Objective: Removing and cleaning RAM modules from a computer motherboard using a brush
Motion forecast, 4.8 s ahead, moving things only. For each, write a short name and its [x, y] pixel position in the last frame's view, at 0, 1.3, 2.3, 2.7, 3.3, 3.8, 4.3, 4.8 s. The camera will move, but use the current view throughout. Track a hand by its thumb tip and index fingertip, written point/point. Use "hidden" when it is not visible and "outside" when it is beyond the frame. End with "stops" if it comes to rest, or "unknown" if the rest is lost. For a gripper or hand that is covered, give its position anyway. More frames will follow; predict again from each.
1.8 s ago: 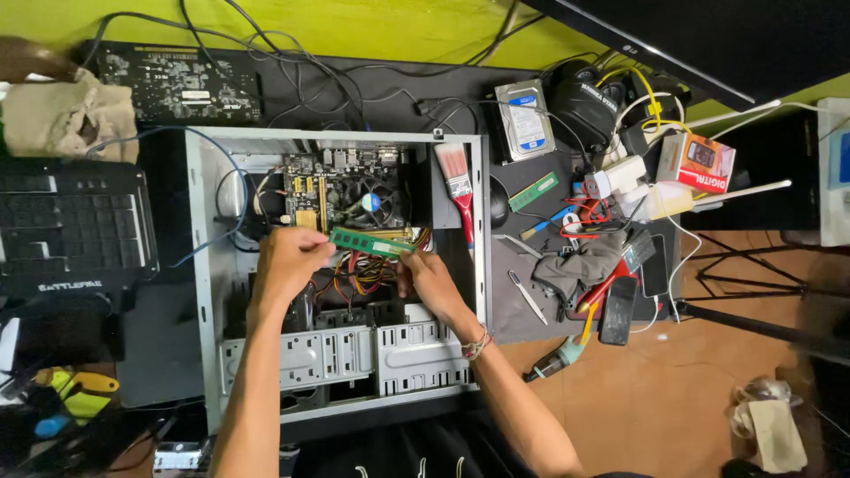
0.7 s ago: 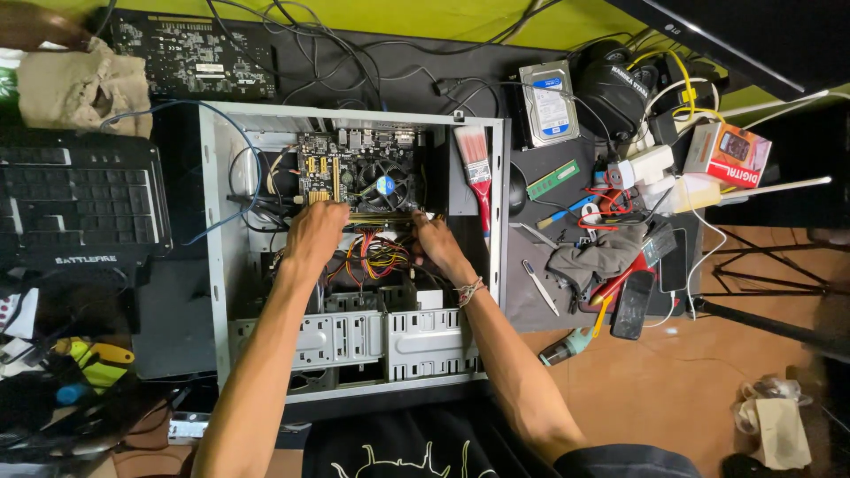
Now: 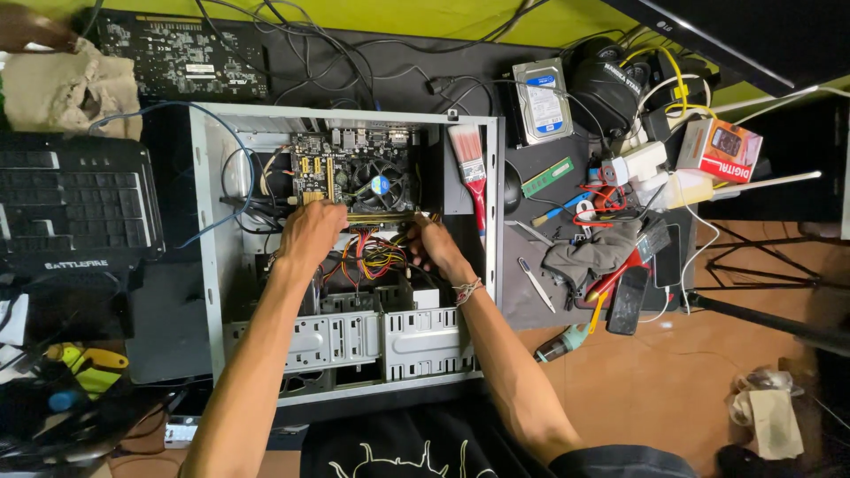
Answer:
red-handled paintbrush: [473, 175] [473, 175] [473, 175] [473, 175] [473, 175] [473, 175] [473, 175] [447, 175]
left hand: [339, 225]/[338, 234] [342, 218]/[344, 219] [338, 215]/[339, 216] [343, 218]/[338, 214] [344, 216]/[338, 212] [347, 217]/[345, 221] [370, 242]/[376, 233] [379, 244]/[384, 236]
right hand: [418, 216]/[409, 239] [413, 217]/[410, 240] [417, 214]/[417, 235] [411, 212]/[416, 238] [414, 218]/[416, 233] [417, 224]/[416, 246] [451, 235]/[455, 222] [464, 224]/[459, 192]

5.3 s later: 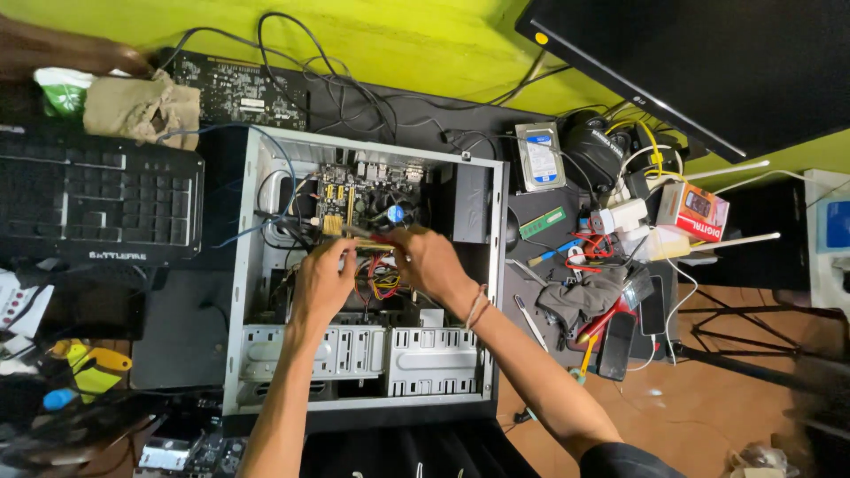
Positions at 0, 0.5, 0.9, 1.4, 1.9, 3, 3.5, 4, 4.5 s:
red-handled paintbrush: [376, 238] [352, 208] [344, 196] [349, 244] [409, 230] [427, 197] [474, 194] [480, 208] [482, 204]
left hand: [353, 256]/[357, 248] [329, 269]/[331, 258] [320, 267]/[319, 259] [287, 273]/[290, 249] [337, 265]/[344, 250] [386, 266]/[396, 256] [395, 257]/[402, 252] [415, 267]/[431, 258] [422, 229]/[443, 217]
right hand: [397, 254]/[387, 245] [366, 234]/[356, 221] [351, 221]/[350, 210] [350, 246]/[346, 245] [404, 244]/[409, 242] [435, 214]/[442, 197] [487, 234]/[487, 211] [454, 260]/[478, 227] [471, 237]/[492, 218]

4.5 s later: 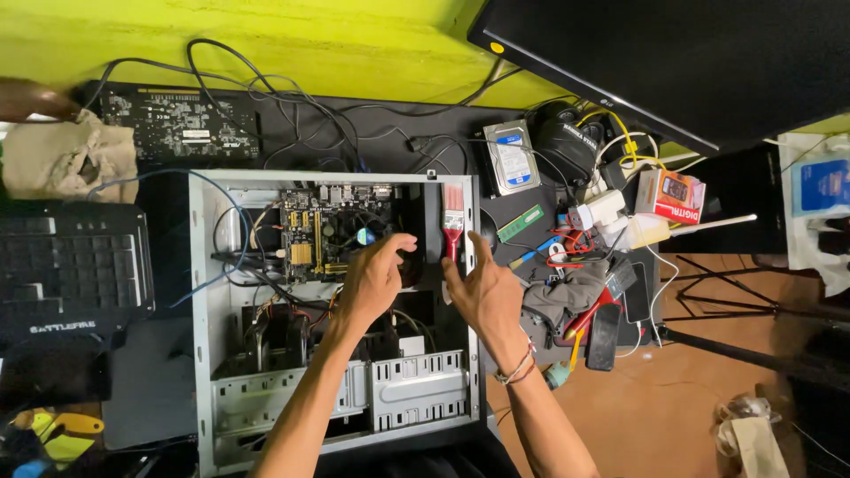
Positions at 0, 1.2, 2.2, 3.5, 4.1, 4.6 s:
black power cord with plug: [416, 143] [439, 149] [427, 180] [422, 178] stops
left hand: [392, 259]/[413, 244] [442, 150]/[445, 143] [441, 171]/[434, 170] [440, 179]/[426, 175] [440, 171]/[425, 167] [438, 185]/[426, 180]
right hand: [443, 266]/[464, 241] [484, 139]/[456, 145] stops

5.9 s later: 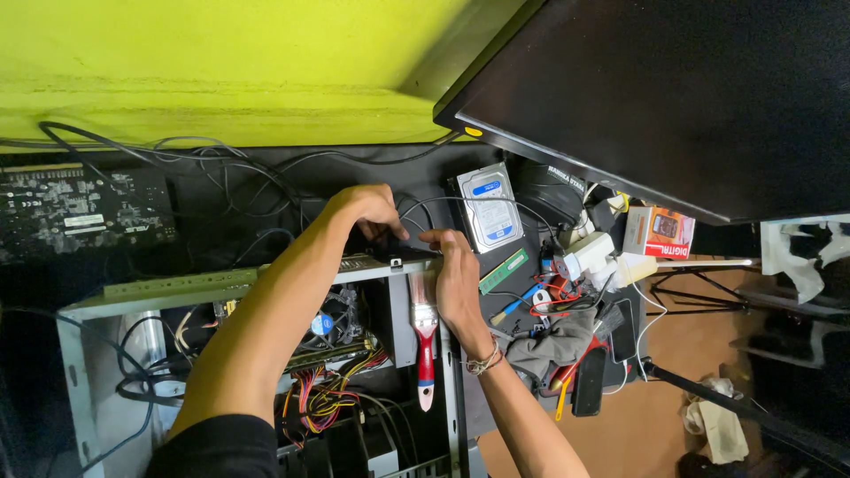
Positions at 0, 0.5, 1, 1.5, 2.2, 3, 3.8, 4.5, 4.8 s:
left hand: [405, 242]/[392, 232] [401, 246]/[387, 237] [400, 243]/[388, 236] [398, 240]/[390, 236] [395, 237]/[386, 234] [400, 240]/[385, 238] [324, 448]/[337, 425] outside outside
right hand: [454, 233]/[420, 238] [452, 234]/[419, 238] [449, 233]/[417, 239] [444, 230]/[416, 235] [440, 229]/[419, 231] [440, 231]/[420, 236] [448, 297]/[434, 283] outside outside

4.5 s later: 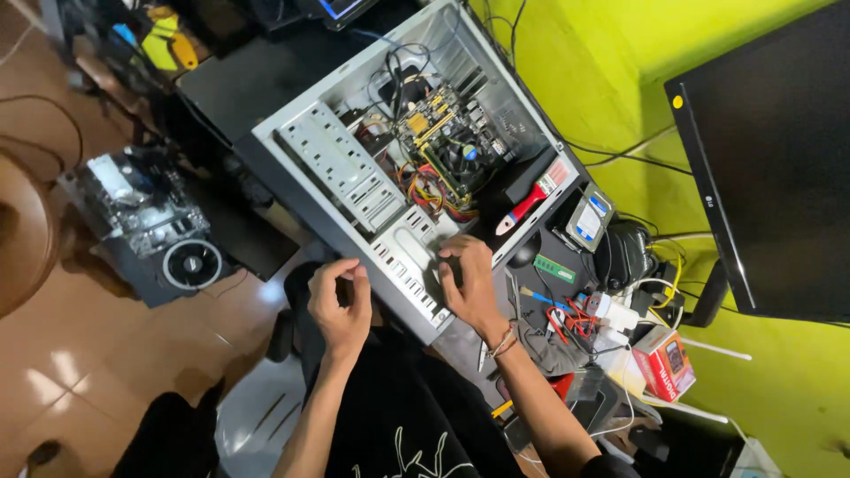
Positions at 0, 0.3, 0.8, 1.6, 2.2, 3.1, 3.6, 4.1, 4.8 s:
left hand: [360, 266]/[356, 261] [362, 318]/[359, 313] [381, 322]/[376, 325] [404, 333]/[369, 329] [404, 327]/[372, 328] [406, 326]/[367, 307] [399, 275]/[413, 290] [422, 197]/[426, 194] [546, 217]/[522, 218]
right hand: [441, 262]/[441, 255] [426, 287]/[424, 280] [401, 337]/[397, 299] [401, 335]/[402, 295] [403, 333]/[403, 294] [407, 334]/[406, 298] [432, 300]/[439, 315] [479, 210]/[477, 213] [539, 261]/[555, 262]

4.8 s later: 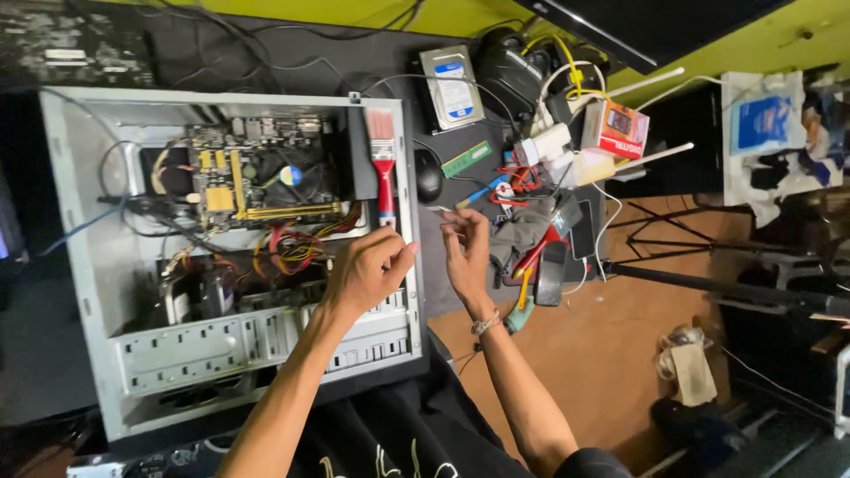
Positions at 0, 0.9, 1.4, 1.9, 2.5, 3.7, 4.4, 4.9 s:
green RAM module: [466, 159] [472, 165] [497, 208] [465, 228] [488, 247] [442, 227] [363, 289] [254, 335]
small white eraser: hidden hidden hidden hidden hidden [469, 226] [419, 277] [367, 312]
left hand: [413, 246]/[395, 266] [466, 210]/[456, 220] [483, 245]/[475, 241] [438, 243]/[435, 239] [462, 222]/[462, 221] [427, 217]/[426, 203] [321, 285]/[331, 263] [220, 341]/[254, 351]
right hand: [448, 226]/[461, 212] [455, 182]/[450, 187] [476, 246]/[474, 248] [491, 237]/[481, 234] [487, 233]/[483, 225] [470, 235]/[469, 244] [402, 304]/[402, 304] [357, 335]/[354, 320]

